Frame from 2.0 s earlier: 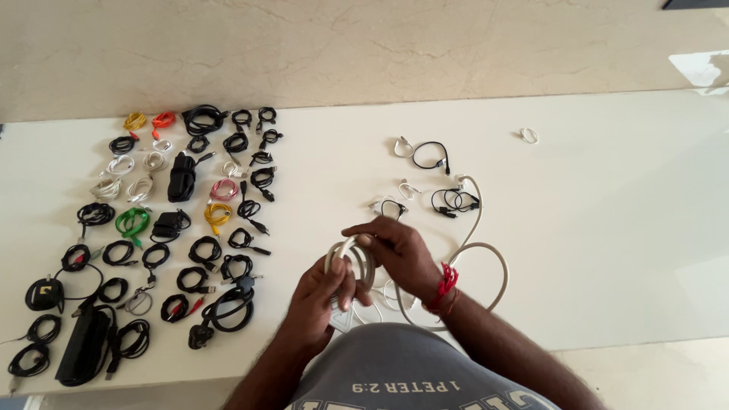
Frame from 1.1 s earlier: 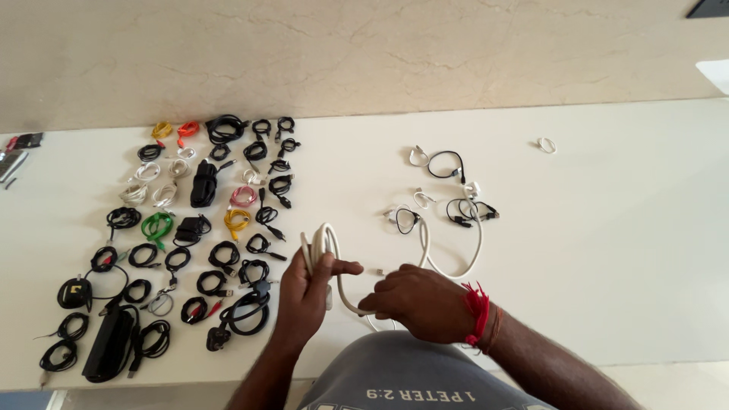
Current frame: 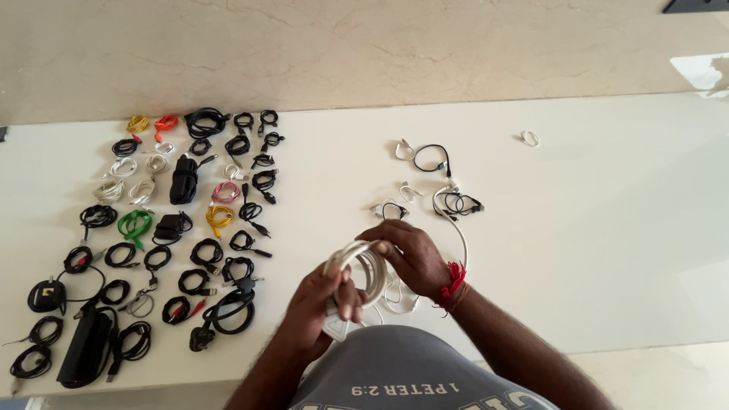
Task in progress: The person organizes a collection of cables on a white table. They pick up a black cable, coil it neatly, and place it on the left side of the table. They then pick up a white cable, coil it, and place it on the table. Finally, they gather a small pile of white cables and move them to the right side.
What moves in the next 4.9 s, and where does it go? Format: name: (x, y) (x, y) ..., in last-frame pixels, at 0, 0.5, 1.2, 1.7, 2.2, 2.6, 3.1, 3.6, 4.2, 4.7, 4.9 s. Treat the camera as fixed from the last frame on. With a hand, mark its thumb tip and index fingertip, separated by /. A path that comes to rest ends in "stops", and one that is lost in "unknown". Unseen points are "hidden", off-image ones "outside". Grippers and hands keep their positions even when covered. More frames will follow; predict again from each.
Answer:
thick white power cord: (358, 271) (308, 244) (329, 236) (366, 265) (305, 230) (321, 237) (367, 275) (380, 291) stops
left hand: (332, 266)/(348, 281) (270, 243)/(294, 242) (345, 247)/(343, 250) (349, 258)/(365, 270) (286, 224)/(299, 226) (334, 247)/(340, 250) (350, 264)/(371, 272) (373, 289)/(379, 290) (360, 282)/(375, 286) (368, 293)/(387, 286) (365, 290)/(381, 286)
right hand: (373, 243)/(362, 237) (397, 248)/(404, 244) (365, 250)/(362, 247) (368, 241)/(376, 226) (375, 283)/(367, 272) (375, 285)/(374, 281) (376, 262)/(378, 241) (374, 260)/(370, 261) (394, 284)/(382, 258) (392, 249)/(385, 250) (388, 255)/(376, 262)

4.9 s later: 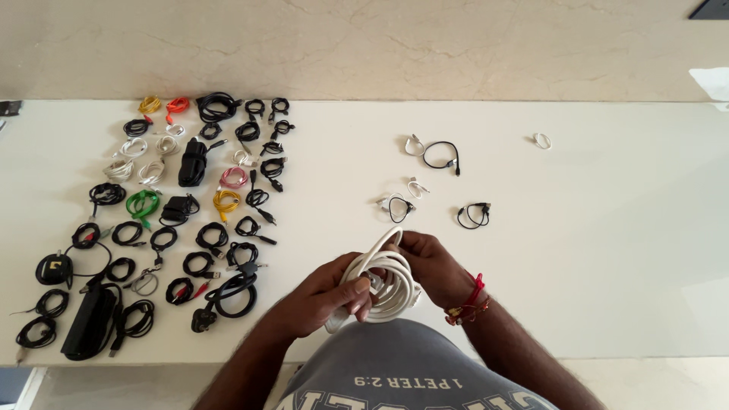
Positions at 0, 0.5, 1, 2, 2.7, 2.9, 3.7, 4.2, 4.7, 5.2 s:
thick white power cord: (379, 282) (374, 270) (356, 257) (356, 260) (360, 248) (378, 228) (381, 236) (375, 242) (364, 243) (348, 239)
left hand: (366, 278)/(381, 276) (362, 267)/(374, 266) (353, 260)/(356, 253) (330, 232)/(339, 248) (354, 237)/(355, 239) (359, 219)/(368, 222) (364, 230)/(374, 227) (363, 229)/(367, 236) (365, 231)/(351, 230) (342, 227)/(343, 237)
right hand: (390, 246)/(378, 252) (412, 233)/(372, 254) (391, 282)/(374, 248) (408, 274)/(404, 268) (425, 239)/(420, 229) (406, 233)/(402, 225) (393, 246)/(389, 235) (397, 252)/(382, 248) (375, 266)/(361, 252) (370, 267)/(368, 227)

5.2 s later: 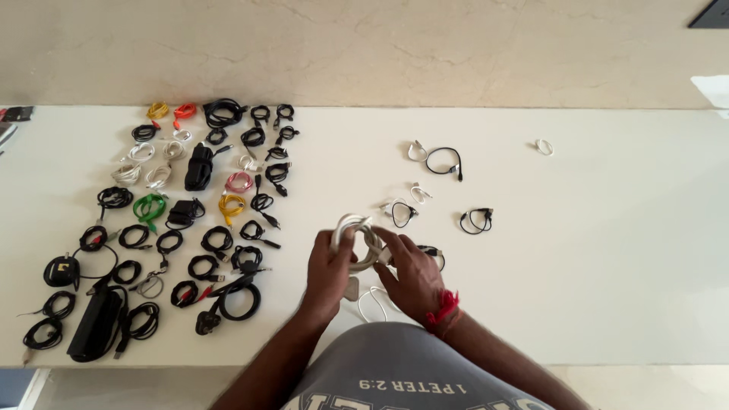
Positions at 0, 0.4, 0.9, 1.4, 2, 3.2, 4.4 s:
thick white power cord: (358, 241) (363, 255) (405, 281) (371, 273) (334, 187) (312, 131) (312, 131)
short coiled black cable: (476, 221) (476, 221) (476, 221) (476, 221) (476, 221) (476, 221) (413, 254)
short black cable in a round loop: (432, 256) (432, 256) (432, 256) (432, 256) (432, 256) (432, 256) (402, 274)
tiny white looped cable: (544, 147) (544, 147) (544, 147) (544, 147) (544, 147) (544, 147) (422, 233)
left hand: (350, 229)/(351, 240) (350, 242)/(353, 257) (386, 280)/(381, 281) (356, 285)/(351, 279) (326, 193)/(322, 193) (353, 185)/(337, 169) (366, 212)/(355, 199)
right hand: (378, 269)/(376, 230) (374, 296)/(385, 230) (426, 300)/(421, 276) (419, 293)/(414, 260) (455, 318)/(474, 292) (485, 291)/(494, 273) (404, 300)/(415, 250)

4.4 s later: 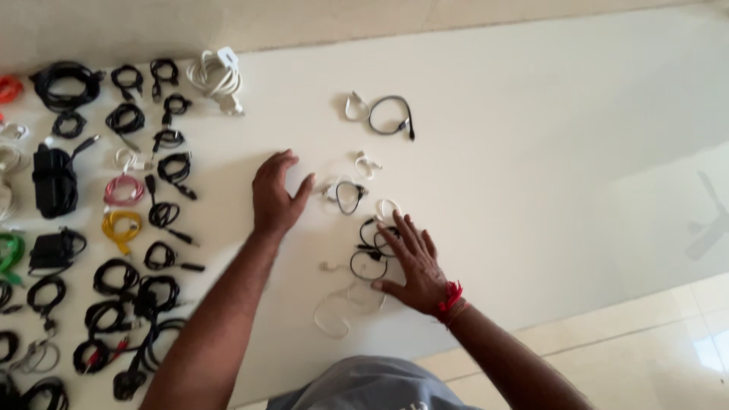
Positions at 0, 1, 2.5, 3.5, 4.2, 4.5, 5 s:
thin white USB cable: (347, 301) (383, 210) (385, 266) (339, 271) (374, 282) (369, 287) (343, 298)
short black cable in a teardrop loop: (350, 197) (355, 175) (362, 232) stops
short white connector cable: (331, 191) (339, 178) (354, 222) stops
short black cable in a round loop: (368, 263) hidden (397, 266) stops
left hand: (311, 179)/(294, 163) (324, 196)/(298, 166) (358, 277)/(347, 263) (319, 276)/(320, 265) (333, 322)/(338, 322) (322, 338)/(327, 342) (327, 295)/(339, 303)
right hand: (371, 287)/(378, 226) (346, 181)/(355, 122) (398, 291)/(403, 288) (432, 251)/(434, 248) (433, 248)/(425, 253) (471, 214)/(465, 217) (371, 316)/(353, 308)

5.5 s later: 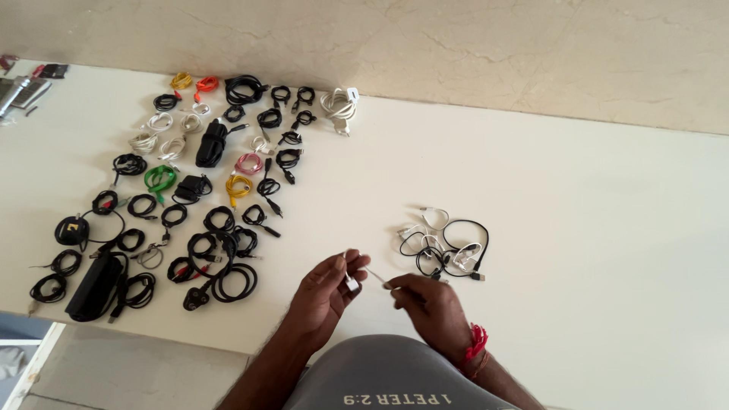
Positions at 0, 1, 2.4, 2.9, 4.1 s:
thin white USB cable: (367, 273) (381, 290) (358, 266) (377, 282) (380, 293)
left hand: (342, 263)/(357, 259) (367, 286)/(383, 295) (347, 263)/(360, 255) (372, 285)/(378, 277) (371, 292)/(372, 285)
right hand: (394, 292)/(392, 287) (392, 279)/(392, 276) (380, 298)/(367, 292) (380, 290)/(380, 288) (387, 278)/(384, 277)

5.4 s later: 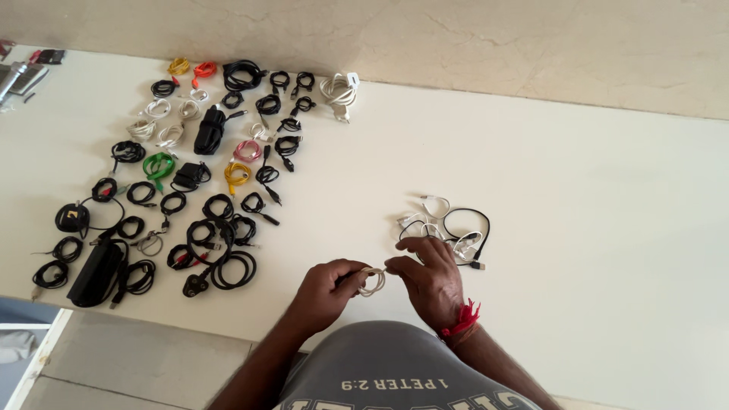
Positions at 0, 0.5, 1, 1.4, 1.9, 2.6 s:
thin white USB cable: (371, 280) (378, 266) (379, 272) (372, 273) (367, 293) (368, 288)
left hand: (365, 275)/(370, 273) (371, 263)/(373, 255) (369, 266)/(370, 262) (360, 273)/(362, 268) (366, 283)/(359, 276) (357, 280)/(362, 276)
right hand: (394, 268)/(395, 263) (389, 267)/(377, 260) (391, 269)/(384, 267) (373, 284)/(371, 280) (375, 287)/(375, 281) (378, 280)/(378, 274)

